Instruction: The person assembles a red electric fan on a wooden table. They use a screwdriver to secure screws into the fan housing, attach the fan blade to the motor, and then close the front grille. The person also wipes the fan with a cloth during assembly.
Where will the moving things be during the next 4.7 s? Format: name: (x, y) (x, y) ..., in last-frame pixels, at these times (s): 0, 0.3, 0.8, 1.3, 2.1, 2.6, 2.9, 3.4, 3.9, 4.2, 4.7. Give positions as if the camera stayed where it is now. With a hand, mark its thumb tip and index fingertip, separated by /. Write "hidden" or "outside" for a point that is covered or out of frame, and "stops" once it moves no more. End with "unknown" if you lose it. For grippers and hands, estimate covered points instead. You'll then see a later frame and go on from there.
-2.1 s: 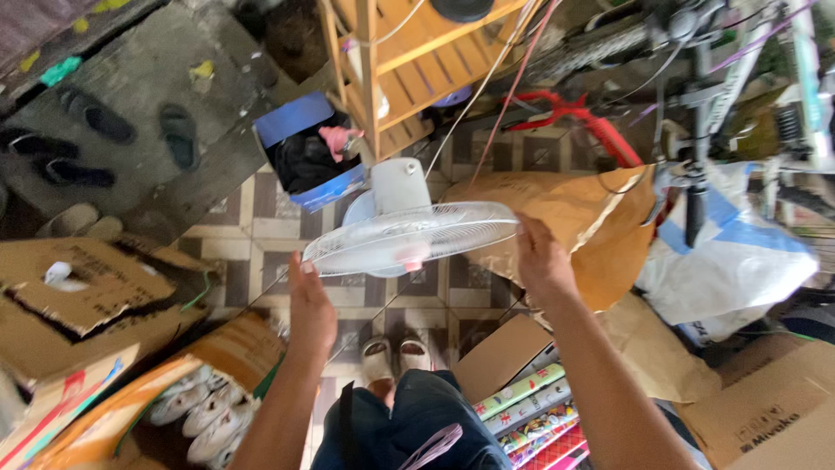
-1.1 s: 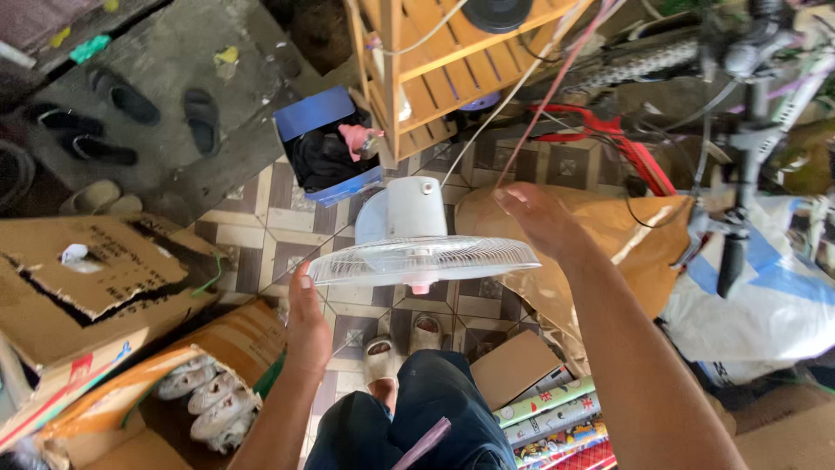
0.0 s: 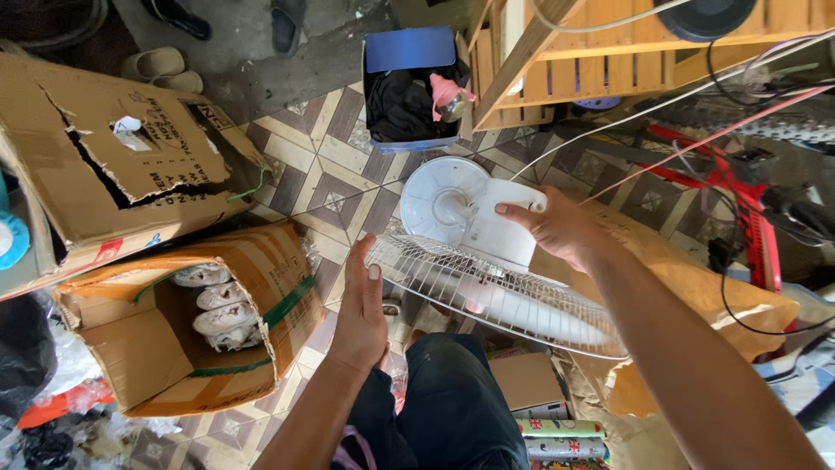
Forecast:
white pedestal fan: (489, 277) (478, 282) (445, 308) (400, 323) (400, 323) (400, 323) (400, 323) (400, 323) hidden hidden hidden
left hand: (372, 267)/(371, 237) (361, 260)/(363, 235) (314, 294)/(317, 263) (235, 346)/(217, 313) outside outside outside outside outside outside outside
right hand: (496, 210)/(526, 201) (490, 215)/(519, 215) (489, 249)/(518, 224) (549, 361)/(570, 332) outside outside outside outside outside outside outside

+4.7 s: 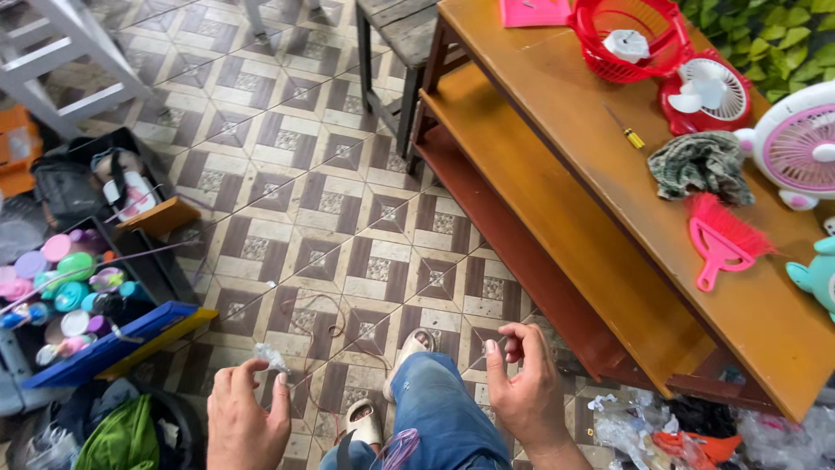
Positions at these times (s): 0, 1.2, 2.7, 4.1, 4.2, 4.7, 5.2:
red fan housing with white motor: (629, 35) (629, 35) (610, 34) (589, 39) stops
white three-blade fan propeller: (698, 91) (698, 91) (674, 96) (675, 110) stops
yellow and black screwdriver: (630, 134) (630, 134) (630, 134) (630, 134) (606, 131) stops
left hand: (284, 380)/(264, 360) (426, 191)/(425, 176) (527, 78)/(526, 95) (470, 59)/(471, 71) (467, 48)/(464, 54) (485, 40)/(487, 29) (483, 46)/(474, 41)
right hand: (489, 345)/(502, 330) (575, 241)/(590, 233) (656, 108)/(675, 97) (608, 144)/(625, 134) (598, 147)/(616, 137) (596, 151)/(610, 145) (598, 150)/(611, 144)

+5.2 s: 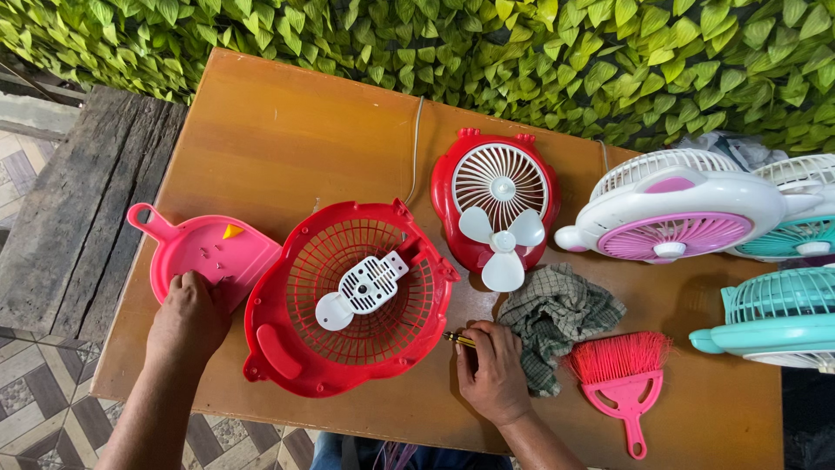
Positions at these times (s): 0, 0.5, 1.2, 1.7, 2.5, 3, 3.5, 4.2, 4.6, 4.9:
yellow and black screwdriver: (458, 338) (462, 338) (539, 349) (413, 382) (416, 390) (419, 397) (414, 404) (422, 388) (470, 336) (464, 338)
long metal screws: (213, 279) (212, 289) (332, 365) (388, 368) (381, 391) (391, 412) (389, 408) (386, 402) (381, 388) (379, 373)
left hand: (218, 288)/(201, 288) (227, 301)/(199, 301) (328, 375)/(328, 374) (382, 374)/(384, 374) (373, 394)/(373, 391) (378, 403)/(393, 394) (369, 402)/(378, 410) (387, 414)/(381, 403) (377, 399)/(373, 380) (374, 384)/(370, 363)
right hand: (459, 348)/(466, 332) (462, 347)/(471, 332) (514, 351)/(514, 333) (399, 399)/(407, 372) (402, 404)/(408, 385) (402, 413)/(410, 396) (398, 420)/(405, 405) (406, 404)/(407, 397) (478, 345)/(468, 340) (466, 344)/(461, 338)

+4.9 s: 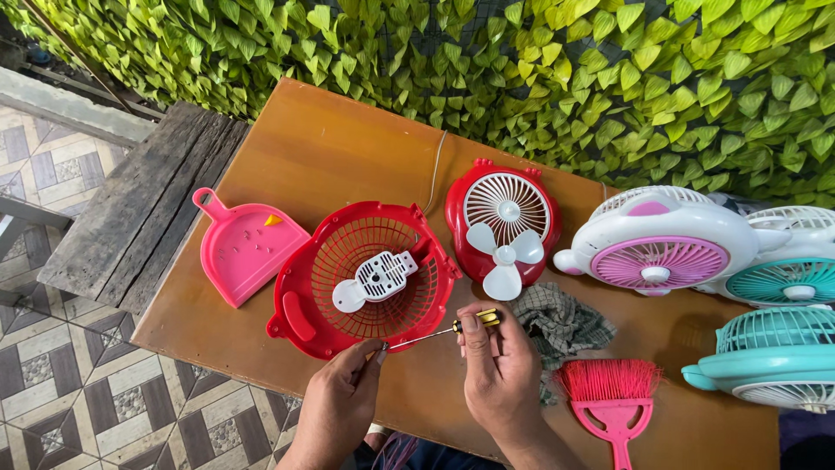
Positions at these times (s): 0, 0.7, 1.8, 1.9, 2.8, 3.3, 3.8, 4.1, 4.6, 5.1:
yellow and black screwdriver: (465, 324) (467, 306) (450, 282) (445, 274) (423, 267) (416, 273) (411, 279) (404, 278) hidden hidden
long metal screws: (386, 347) (393, 329) (395, 309) (392, 296) hidden hidden hidden hidden hidden hidden
left hand: (380, 359)/(379, 343) (386, 340)/(384, 326) (383, 319)/(386, 309) (383, 311)/(386, 301) (383, 300)/(384, 293) (377, 301)/(378, 290) (301, 306)/(271, 313) (309, 305)/(301, 319) stops
right hand: (466, 321)/(461, 319) (467, 304)/(465, 301) (442, 286)/(444, 278) (437, 275)/(439, 268) (411, 272)/(418, 264) (405, 278)/(414, 271) (401, 287)/(412, 276) (396, 286)/(409, 279) (385, 273)/(408, 270) (395, 279)/(413, 269)

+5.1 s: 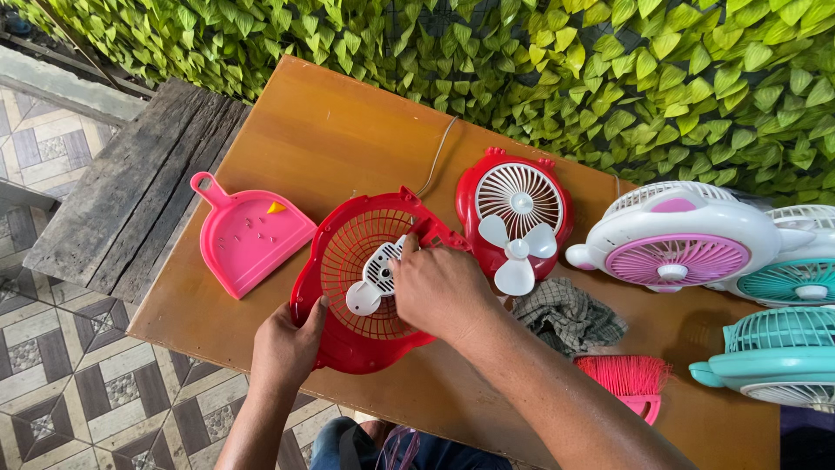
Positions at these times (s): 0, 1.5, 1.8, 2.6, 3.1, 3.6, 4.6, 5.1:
red fan housing with white motor: (376, 281) (379, 285) (381, 284) (381, 283) (383, 284) (382, 284) (384, 286) (443, 323)
left hand: (322, 302)/(313, 316) (328, 305)/(318, 322) (328, 305)/(315, 321) (330, 305)/(318, 322) (331, 307)/(319, 326) (330, 308)/(320, 332) (328, 311)/(322, 332) (414, 368)/(418, 399)
right hand: (410, 274)/(428, 264) (409, 264)/(428, 253) (407, 259)/(399, 219) (410, 262)/(421, 228) (418, 281)/(408, 245) (426, 264)/(427, 249) (415, 268)/(415, 214) (522, 283)/(516, 280)

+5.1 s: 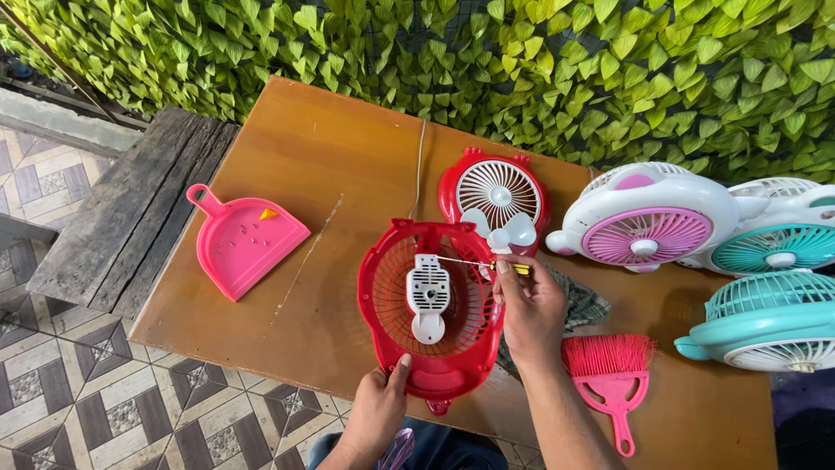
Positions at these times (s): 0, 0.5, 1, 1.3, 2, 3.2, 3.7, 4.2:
yellow and black screwdriver: (506, 266) (530, 281) (457, 309) (466, 271) (424, 262) (426, 259) (420, 269) (420, 273)
left hand: (407, 358)/(413, 389) (328, 372)/(345, 360) (409, 297)/(417, 261) (379, 295)/(394, 281) (406, 332)/(415, 334) (345, 326)/(343, 321) (377, 335)/(377, 342) (391, 352)/(393, 357)
right hand: (502, 264)/(496, 262) (524, 283)/(505, 287) (432, 315)/(438, 292) (453, 285)/(459, 265) (431, 281)/(433, 258) (424, 269)/(435, 264) (421, 280)/(430, 276) (410, 289)/(423, 281)

